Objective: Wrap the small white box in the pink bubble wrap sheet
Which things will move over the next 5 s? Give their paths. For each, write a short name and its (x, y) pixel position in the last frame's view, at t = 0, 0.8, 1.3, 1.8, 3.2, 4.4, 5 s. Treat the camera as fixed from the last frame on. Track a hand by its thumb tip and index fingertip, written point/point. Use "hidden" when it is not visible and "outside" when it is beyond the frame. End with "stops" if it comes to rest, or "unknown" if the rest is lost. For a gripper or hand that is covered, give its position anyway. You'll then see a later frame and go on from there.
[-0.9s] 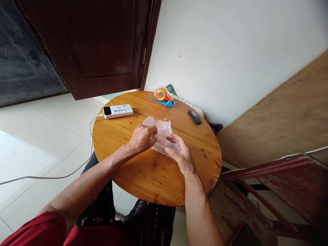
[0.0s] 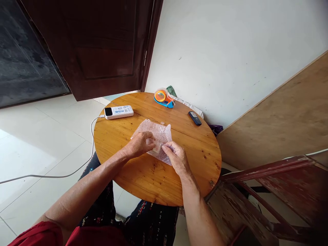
pink bubble wrap sheet: (156, 139) (155, 140) (152, 146) (152, 142) (157, 138) (156, 137) (162, 144)
left hand: (153, 145)/(154, 143) (144, 156)/(145, 157) (134, 166)/(138, 169) (145, 155)/(144, 157) (150, 144)/(152, 142) (146, 143)/(149, 142) (153, 149)/(151, 154)
right hand: (162, 145)/(163, 150) (178, 138)/(168, 141) (154, 154)/(155, 142) (164, 151)/(162, 136) (154, 156)/(152, 148) (152, 149)/(148, 134) (174, 156)/(180, 148)

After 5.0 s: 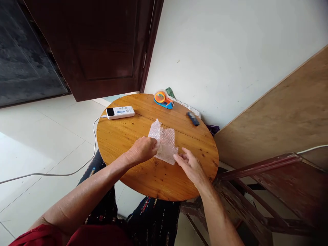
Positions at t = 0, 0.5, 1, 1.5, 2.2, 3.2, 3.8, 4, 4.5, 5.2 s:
pink bubble wrap sheet: (163, 143) (163, 142) (160, 140) (163, 141) (160, 136) (159, 141) (159, 140) (159, 142) (159, 139) (161, 138)
left hand: (154, 148)/(153, 153) (156, 149)/(156, 148) (158, 148)/(158, 149) (158, 150)/(160, 151) (157, 148)/(159, 131) (156, 150)/(161, 133) (156, 150)/(160, 134) (157, 150)/(162, 137) (157, 151)/(162, 146) (156, 148)/(157, 141)
right hand: (175, 154)/(179, 147) (167, 148)/(172, 139) (161, 141)/(163, 136) (168, 143)/(169, 140) (158, 150)/(159, 137) (165, 133)/(157, 131) (169, 135)/(164, 129) (163, 139)/(158, 134) (161, 130)/(163, 132) (163, 132)/(165, 132)

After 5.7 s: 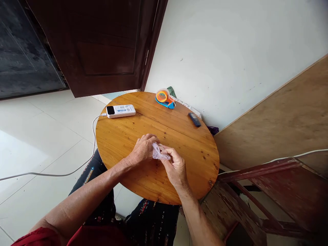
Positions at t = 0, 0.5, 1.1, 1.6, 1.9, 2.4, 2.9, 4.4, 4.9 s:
pink bubble wrap sheet: (159, 152) (158, 154) (160, 140) (159, 140) (158, 140) (160, 145) stops
left hand: (158, 151)/(159, 143) (153, 154)/(159, 145) (156, 139)/(153, 140) (159, 140)/(157, 139) (159, 142)/(159, 135) (159, 144)/(158, 129) (159, 141)/(158, 128) (160, 146)/(157, 129) (160, 143)/(158, 128)
right hand: (161, 155)/(160, 155) (159, 156)/(159, 156) (165, 133)/(161, 134) (158, 142)/(161, 129) (160, 139)/(163, 129) (164, 134)/(165, 132) (163, 137)/(167, 129) (165, 140)/(162, 132) (172, 137)/(171, 130)

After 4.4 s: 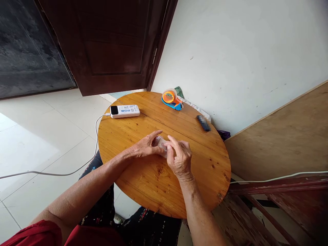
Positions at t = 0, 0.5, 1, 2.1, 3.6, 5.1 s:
left hand: (164, 150)/(162, 131) (164, 147)/(163, 131) (164, 146)/(164, 131) (163, 146)/(164, 131) (157, 144)/(159, 132) (163, 150)/(162, 133)
right hand: (170, 145)/(166, 135) (177, 142)/(177, 133) (169, 144)/(166, 134) (173, 143)/(170, 135) (169, 143)/(167, 146) (168, 154)/(168, 137)

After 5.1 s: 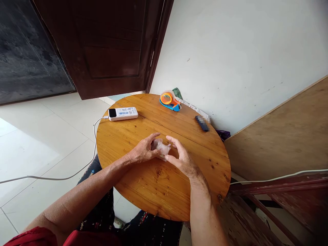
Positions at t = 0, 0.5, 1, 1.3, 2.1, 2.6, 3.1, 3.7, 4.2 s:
small white box: (161, 150) (162, 151) (166, 157) (168, 156) (162, 165) (163, 160) (159, 159) (159, 157) (164, 154)
pink bubble wrap sheet: (161, 149) (162, 150) (167, 151) (170, 150) (164, 157) (165, 151) (165, 149) (163, 146) (163, 146)
left hand: (162, 151)/(161, 135) (164, 157)/(162, 136) (165, 160)/(170, 139) (168, 156)/(167, 151) (163, 142)/(169, 138) (161, 138)/(159, 129) (163, 146)/(156, 136) (150, 135)/(148, 138) (148, 130)/(147, 133)
right hand: (167, 155)/(166, 138) (168, 144)/(167, 145) (183, 138)/(180, 141) (185, 137)/(183, 141) (172, 140)/(172, 145) (180, 138)/(178, 140) (176, 141)/(175, 143) (185, 138)/(183, 141) (186, 139)/(186, 140)

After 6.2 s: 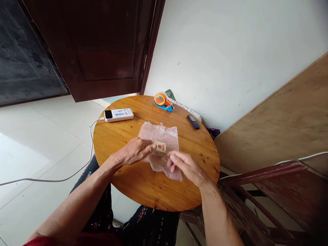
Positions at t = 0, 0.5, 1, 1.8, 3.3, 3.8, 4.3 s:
small white box: (160, 148) (162, 149) (198, 157) stops
pink bubble wrap sheet: (160, 148) (158, 151) (158, 151) (157, 151) (158, 145) (153, 150) (153, 150)
left hand: (155, 147)/(150, 155) (157, 170)/(158, 145) (158, 178)/(157, 153) (158, 162)/(158, 148) (156, 153)/(155, 137) (163, 178)/(165, 158) (162, 179)/(163, 158)
right hand: (170, 156)/(165, 159) (163, 152)/(163, 140) (198, 163)/(207, 154) (163, 147)/(160, 140) (168, 143)/(169, 139) stops

